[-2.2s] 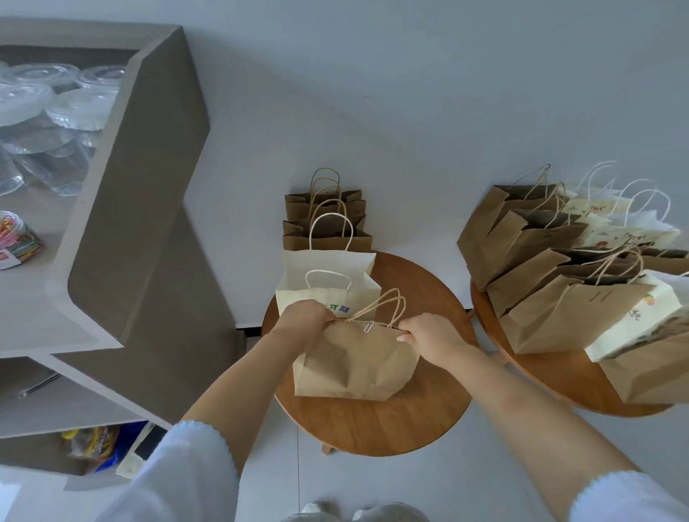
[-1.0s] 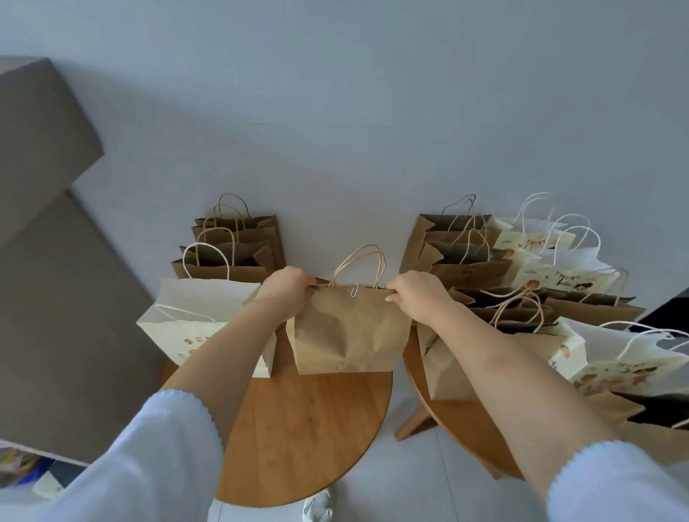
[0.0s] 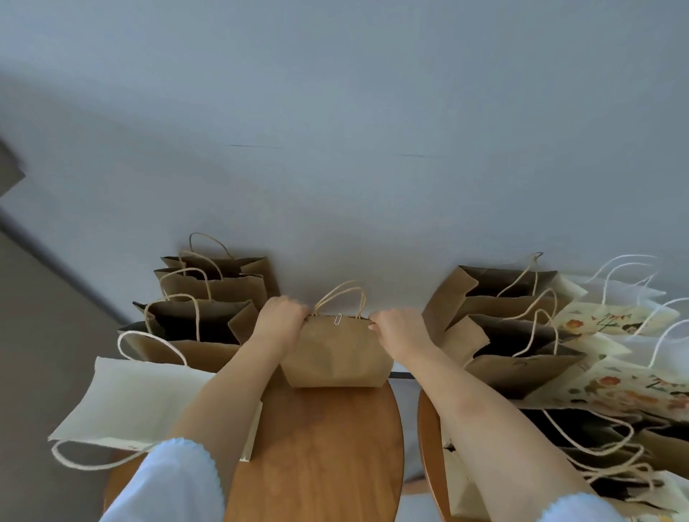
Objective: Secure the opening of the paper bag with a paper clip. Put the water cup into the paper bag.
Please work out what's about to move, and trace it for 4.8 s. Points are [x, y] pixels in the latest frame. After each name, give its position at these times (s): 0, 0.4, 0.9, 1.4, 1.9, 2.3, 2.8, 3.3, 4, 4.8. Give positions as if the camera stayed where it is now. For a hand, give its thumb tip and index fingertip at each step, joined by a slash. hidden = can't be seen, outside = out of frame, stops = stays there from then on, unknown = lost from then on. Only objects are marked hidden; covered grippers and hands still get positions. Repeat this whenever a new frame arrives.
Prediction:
brown paper bag with clipped top: [337, 351] [325, 315] [326, 311] [322, 315] stops
left hand: [302, 308]/[305, 314] [294, 279]/[297, 281] [297, 279]/[301, 262] [295, 283]/[292, 250] [235, 302]/[211, 264] outside unknown
right hand: [373, 316]/[379, 328] [364, 287]/[365, 297] [355, 284]/[355, 284] [357, 276]/[361, 251] [263, 292]/[267, 258] outside unknown

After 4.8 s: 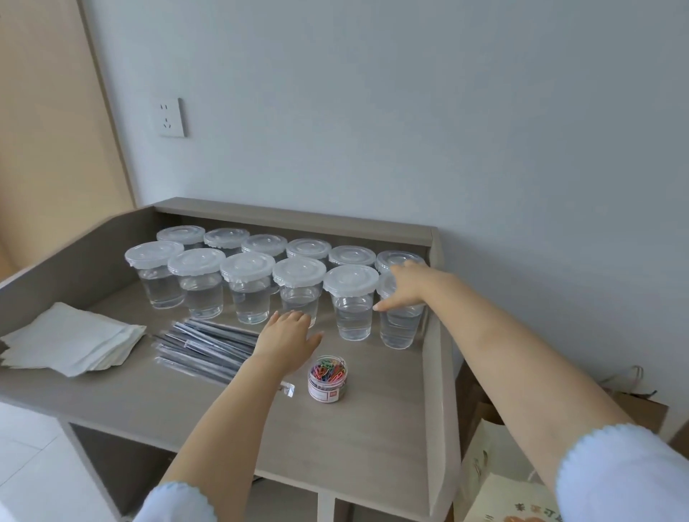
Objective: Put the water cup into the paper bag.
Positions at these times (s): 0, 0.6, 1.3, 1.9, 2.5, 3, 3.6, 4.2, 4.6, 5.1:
white paper bag with orange flower print: [506, 484] [506, 484] [506, 484] [506, 484] [506, 484] [506, 484] [506, 484] [506, 484] [506, 484] [521, 501]
clear lidded water cup: [401, 315] [401, 315] [402, 325] [397, 352] [436, 313] [598, 365] outside [639, 450] [601, 445] [576, 445]
left hand: [321, 329]/[308, 321] [318, 329]/[304, 320] [312, 327]/[298, 318] [334, 337]/[325, 321] [356, 338]/[338, 331] [485, 328]/[452, 322] outside/[596, 486] [527, 467]/[517, 447] [524, 461]/[513, 436] [531, 483]/[504, 430]
right hand: [375, 307]/[392, 263] [382, 312]/[387, 266] [379, 318]/[391, 281] [379, 342]/[384, 287] [415, 301]/[428, 251] [575, 356]/[589, 295] outside [637, 466]/[621, 395] [611, 470]/[579, 402] [586, 469]/[551, 403]

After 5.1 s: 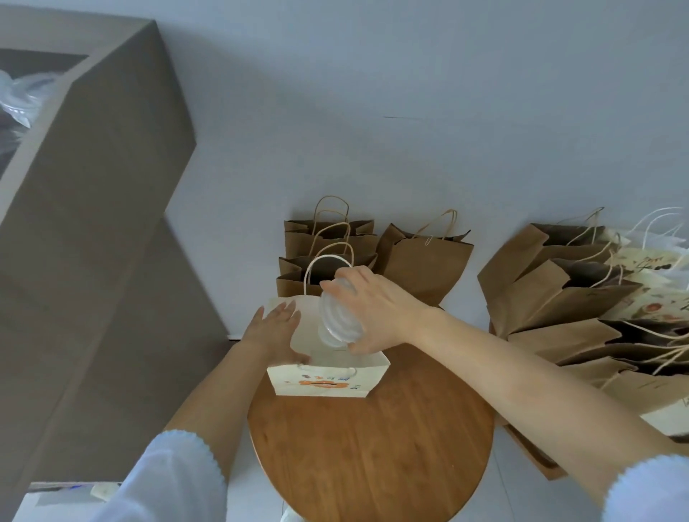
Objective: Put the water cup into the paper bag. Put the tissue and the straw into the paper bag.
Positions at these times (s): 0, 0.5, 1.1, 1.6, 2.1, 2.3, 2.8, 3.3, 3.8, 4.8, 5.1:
white paper bag with orange flower print: [327, 357] [323, 359] [325, 346] [323, 342] [320, 343] [318, 380] stops
clear lidded water cup: [339, 320] [327, 352] [329, 363] [335, 371] hidden hidden hidden hidden hidden hidden hidden
left hand: [312, 354]/[301, 304] [307, 357]/[296, 302] [305, 355]/[295, 302] [303, 353]/[293, 302] [298, 337]/[294, 302] [296, 332]/[295, 301] [299, 331]/[290, 311] outside outside outside outside
right hand: [341, 343]/[318, 279] [341, 370]/[304, 328] [342, 377]/[310, 341] [345, 375]/[315, 344] [329, 369]/[312, 333] [322, 342]/[317, 311] [311, 336]/[315, 297] [32, 417]/[99, 309] outside outside outside

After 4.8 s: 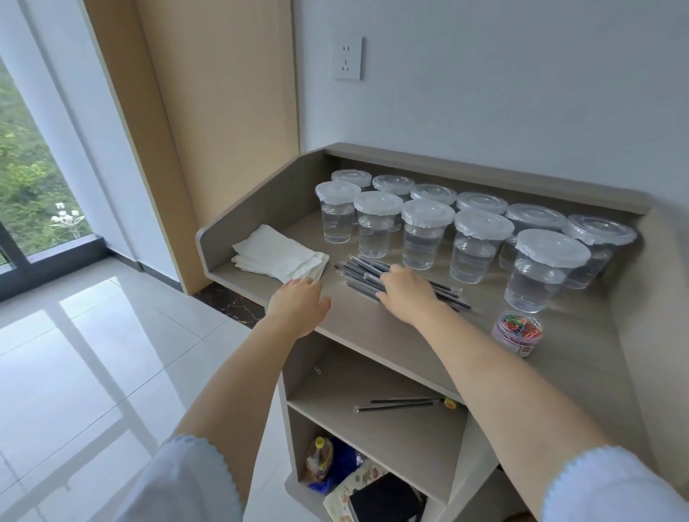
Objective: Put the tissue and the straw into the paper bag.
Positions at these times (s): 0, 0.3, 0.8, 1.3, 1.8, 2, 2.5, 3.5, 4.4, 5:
white tissue: [280, 254] [280, 254] [280, 254] [278, 248] [289, 229] [281, 248] [345, 237] [401, 272] outside outside
wrapped black straw: hidden hidden hidden [386, 276] [388, 261] [396, 257] [416, 269] [406, 271] outside outside
left hand: [328, 291]/[317, 286] [320, 274]/[309, 277] [294, 268]/[283, 271] [282, 267]/[282, 276] [263, 251]/[272, 251] [266, 260]/[277, 256] [328, 232]/[335, 239] [368, 229]/[373, 235] outside outside
right hand: [379, 288]/[386, 284] [379, 289]/[387, 291] [378, 273]/[382, 280] [369, 268]/[373, 275] [376, 255]/[377, 254] [385, 249]/[386, 251] [402, 243]/[403, 240] [407, 255]/[408, 249] outside outside

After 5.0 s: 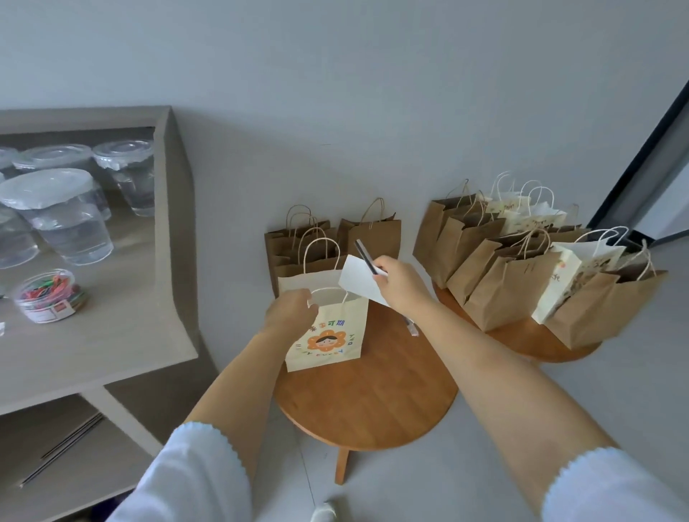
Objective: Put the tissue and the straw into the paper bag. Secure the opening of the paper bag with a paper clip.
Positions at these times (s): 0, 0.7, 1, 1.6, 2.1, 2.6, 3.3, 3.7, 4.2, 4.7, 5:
white tissue: [361, 279] [325, 245] [338, 277] hidden hidden hidden hidden hidden hidden hidden hidden
wrapped black straw: [382, 282] [333, 249] [329, 273] hidden hidden hidden hidden hidden hidden hidden hidden
red paper clip: hidden hidden hidden hidden hidden hidden hidden hidden [54, 283] [37, 249] [59, 217]
left hand: [315, 298]/[313, 296] [318, 300]/[307, 283] [319, 309]/[295, 282] [309, 267]/[303, 264] [257, 165]/[242, 176] [46, 214]/[25, 219] outside outside outside outside outside
right hand: [373, 271]/[372, 259] [330, 242]/[329, 239] [329, 271]/[327, 274] [319, 250]/[308, 244] [268, 159]/[264, 156] [83, 195]/[97, 203] [79, 264]/[62, 259] [64, 277]/[55, 277] [55, 275]/[53, 275] [31, 238]/[30, 239] [59, 207]/[55, 214]

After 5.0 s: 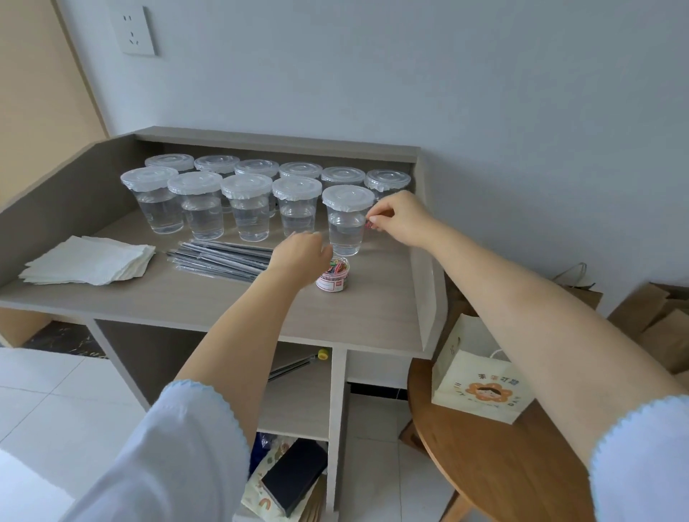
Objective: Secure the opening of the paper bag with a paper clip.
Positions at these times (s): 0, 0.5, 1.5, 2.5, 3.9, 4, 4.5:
white paper bag with orange flower print: [481, 377] [481, 377] [477, 375] [471, 387] [476, 395] stops
red paper clip: [369, 223] [502, 218] [541, 326] [528, 329] [501, 341] stops
left hand: [326, 239]/[318, 244] [454, 214]/[439, 221] [491, 350]/[468, 335] [487, 338]/[481, 325] [493, 338]/[486, 341] stops
right hand: [374, 216]/[366, 220] [514, 211]/[503, 212] [547, 321]/[536, 322] [533, 322]/[523, 327] [503, 336]/[495, 336] stops

